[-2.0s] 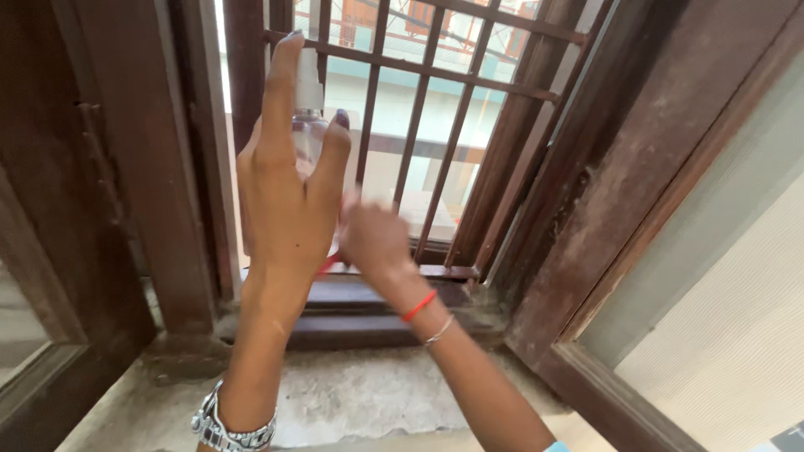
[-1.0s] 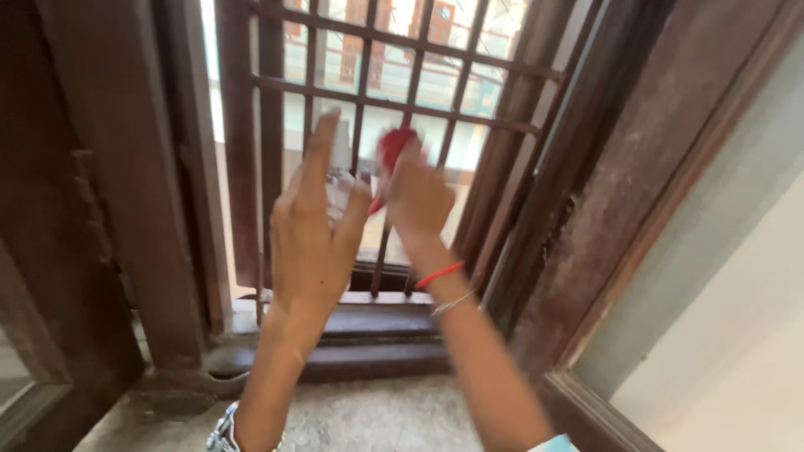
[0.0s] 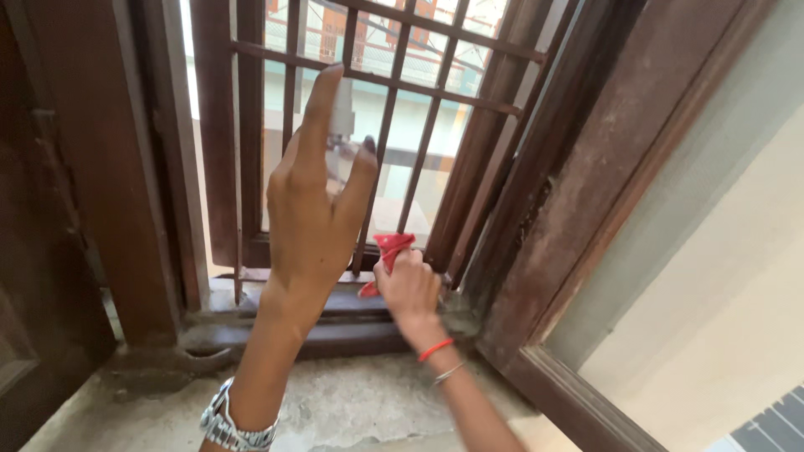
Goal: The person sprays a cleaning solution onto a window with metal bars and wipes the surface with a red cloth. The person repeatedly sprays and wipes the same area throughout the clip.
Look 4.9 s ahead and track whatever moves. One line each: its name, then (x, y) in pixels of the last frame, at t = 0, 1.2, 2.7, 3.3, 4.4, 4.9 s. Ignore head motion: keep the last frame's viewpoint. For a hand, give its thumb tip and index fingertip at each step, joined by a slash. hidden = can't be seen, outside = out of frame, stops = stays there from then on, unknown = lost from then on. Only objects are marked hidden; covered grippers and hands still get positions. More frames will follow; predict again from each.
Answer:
clear spray bottle: (339, 163) (318, 158) (288, 155) (236, 152) (290, 161) (306, 171)
red patterned cloth: (389, 254) (451, 230) (344, 269) (305, 259) (346, 93) (393, 141)
left hand: (364, 145)/(325, 75) (354, 143)/(302, 75) (321, 139)/(269, 63) (286, 128)/(203, 45) (318, 140)/(256, 42) (326, 159)/(298, 78)
right hand: (378, 256)/(399, 258) (449, 248)/(463, 234) (320, 306)/(307, 263) (245, 310)/(240, 280) (350, 131)/(344, 98) (400, 159)/(391, 152)

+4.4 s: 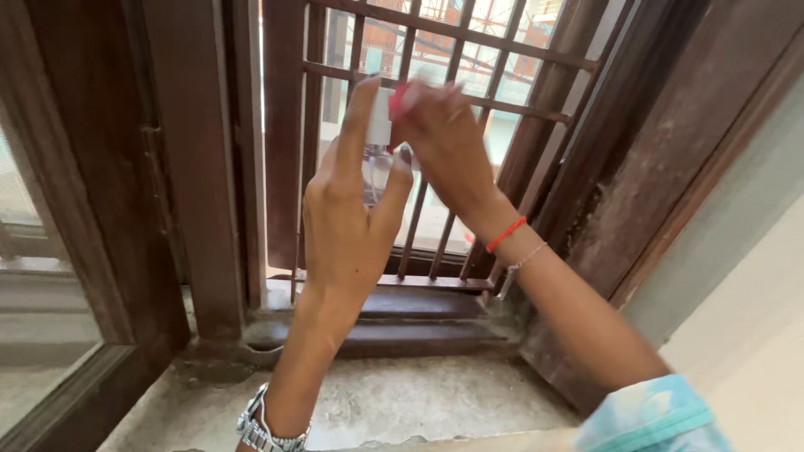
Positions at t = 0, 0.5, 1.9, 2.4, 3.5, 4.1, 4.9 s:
clear spray bottle: (376, 169) (378, 178) (422, 187) (405, 176) (430, 183) (407, 187) (402, 180)
red patterned cloth: (404, 105) (444, 149) (461, 237) (514, 204) (441, 275) (411, 271) (405, 253)
left hand: (398, 150)/(358, 68) (396, 167)/(376, 95) (444, 178)/(424, 110) (432, 168)/(407, 102) (444, 174)/(428, 113) (425, 177)/(409, 114) (421, 167)/(400, 99)
right hand: (407, 140)/(403, 110) (451, 166)/(443, 160) (462, 268)/(452, 248) (530, 225)/(529, 192) (415, 338)/(425, 283) (369, 333)/(385, 272) (369, 293)/(364, 242)

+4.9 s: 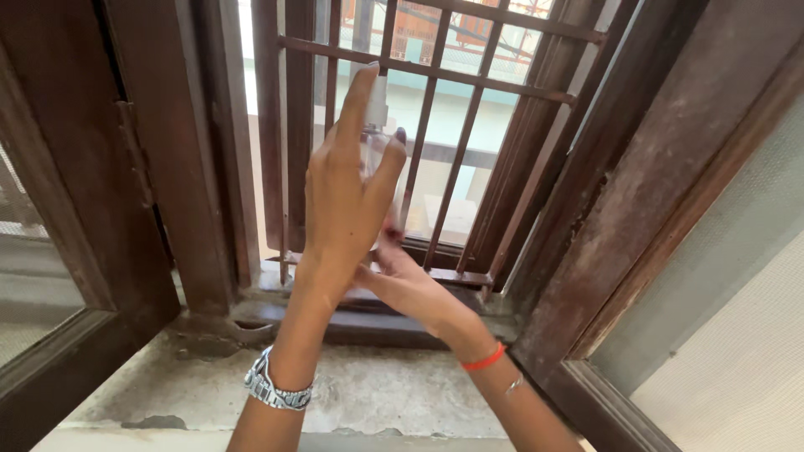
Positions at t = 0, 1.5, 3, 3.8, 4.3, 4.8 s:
clear spray bottle: (374, 153) (419, 156) (421, 167) (408, 158) (401, 158) (395, 166)
red patterned cloth: (392, 236) (468, 225) (539, 89) (516, 198) (480, 147) (404, 264)
left hand: (398, 140)/(369, 61) (447, 141)/(418, 74) (449, 159)/(426, 84) (436, 151)/(413, 70) (434, 151)/(406, 71) (424, 156)/(400, 74)
right hand: (347, 275)/(353, 222) (461, 271)/(472, 259) (518, 126)/(541, 109) (503, 220)/(514, 178) (494, 208)/(500, 161) (438, 263)/(434, 235)

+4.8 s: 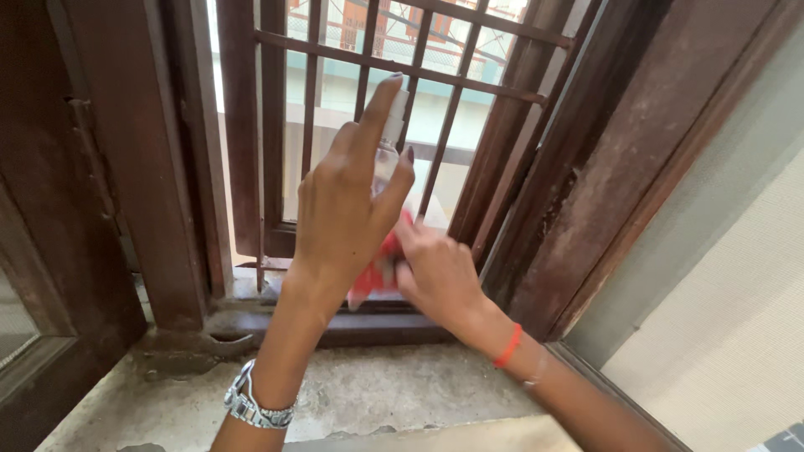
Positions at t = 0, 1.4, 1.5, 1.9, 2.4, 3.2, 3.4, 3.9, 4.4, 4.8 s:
clear spray bottle: (384, 168) (335, 154) (335, 151) (312, 150) (294, 144) (282, 138) (301, 144) (310, 155) (331, 148) (332, 145)
red patterned cloth: (382, 264) (242, 305) (251, 280) (343, 255) (367, 185) (310, 297) (353, 114) (361, 232) (392, 145) (436, 178)
left hand: (411, 157)/(388, 76) (364, 143)/(327, 55) (362, 146)/(327, 58) (339, 140)/(296, 53) (319, 140)/(266, 55) (306, 130)/(256, 46) (321, 139)/(277, 44) (333, 135)/(286, 50) (345, 135)/(307, 59) (353, 135)/(311, 57)
right hand: (415, 260)/(409, 233) (290, 288)/(295, 270) (280, 273)/(282, 257) (329, 216)/(338, 188) (307, 211)/(351, 173) (306, 275)/(309, 239) (345, 148)/(372, 112) (336, 252)/(367, 216) (388, 141)/(419, 126) (449, 167)/(466, 166)

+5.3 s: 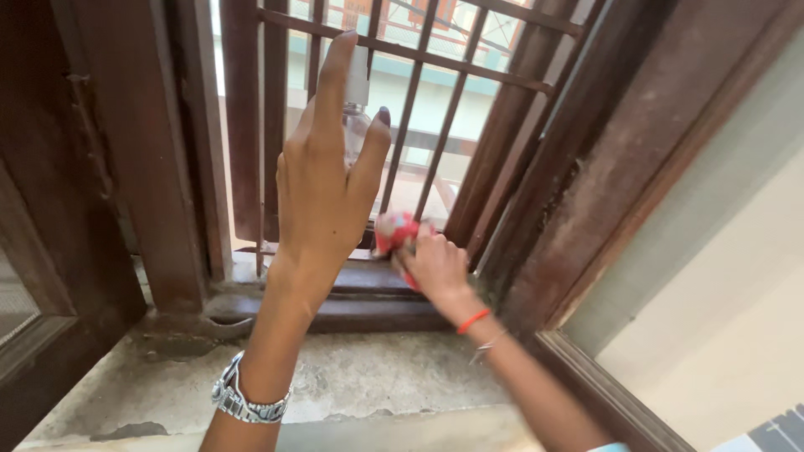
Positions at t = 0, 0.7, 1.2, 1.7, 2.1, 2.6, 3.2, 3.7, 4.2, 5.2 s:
clear spray bottle: (354, 132) (374, 137) (399, 150) (399, 155) (376, 145) (367, 145) (381, 147) (389, 153) (393, 156) (400, 158)
red patterned cloth: (401, 239) (449, 224) (519, 153) (443, 243) (377, 290) (329, 270) (260, 240) (271, 239) (326, 245) (434, 257)
left hand: (379, 118)/(342, 36) (399, 125)/(365, 52) (427, 136)/(398, 58) (422, 142)/(397, 65) (400, 135)/(370, 64) (394, 131)/(363, 60) (402, 137)/(377, 64) (411, 145)/(386, 69) (415, 147)/(394, 72) (419, 145)/(406, 71)
right hand: (405, 249)/(424, 236) (442, 241)/(469, 224) (480, 184)/(488, 146) (446, 264)/(440, 248) (405, 295)/(378, 272) (348, 252)/(340, 227) (257, 289)/(266, 278) (301, 275)/(300, 261) (370, 264)/(350, 261) (457, 285)/(435, 249)

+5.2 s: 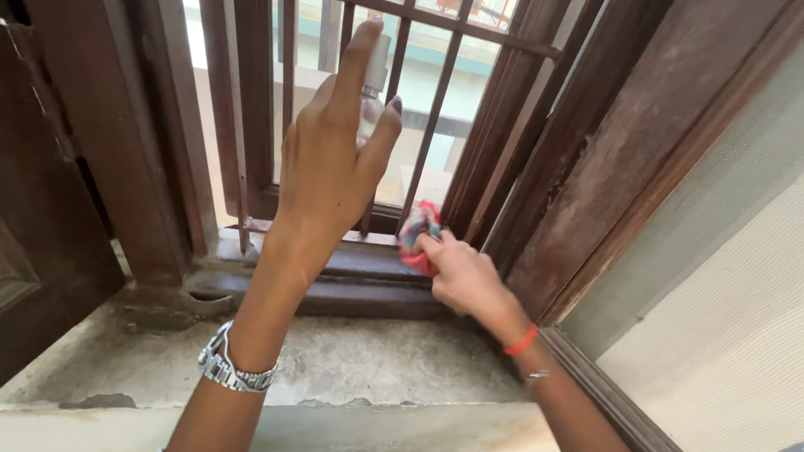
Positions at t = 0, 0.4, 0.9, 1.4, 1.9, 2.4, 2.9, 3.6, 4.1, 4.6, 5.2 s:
clear spray bottle: (368, 118) (374, 107) (338, 98) (314, 85) (304, 83) (331, 86) (362, 100) (377, 96) (387, 104) (378, 104) (354, 92)
red patterned cloth: (421, 237) (419, 216) (368, 225) (353, 194) (327, 226) (216, 216) (273, 211) (468, 161) (476, 171) (550, 98) (467, 195)
left hand: (392, 105)/(372, 11) (402, 103)/(376, 5) (367, 91)/outside (347, 68)/outside (332, 64)/outside (358, 88)/outside (398, 96)/outside (402, 82)/outside (410, 102)/(383, 11) (408, 98)/(379, 3) (400, 69)/outside
right hand: (443, 268)/(422, 228) (406, 243)/(397, 232) (347, 232)/(372, 209) (330, 211)/(336, 209) (256, 226)/(264, 202) (217, 258)/(232, 255) (301, 261)/(292, 225) (409, 240)/(443, 196) (419, 232)/(452, 180) (495, 106)/(534, 66) (428, 213)/(462, 194)

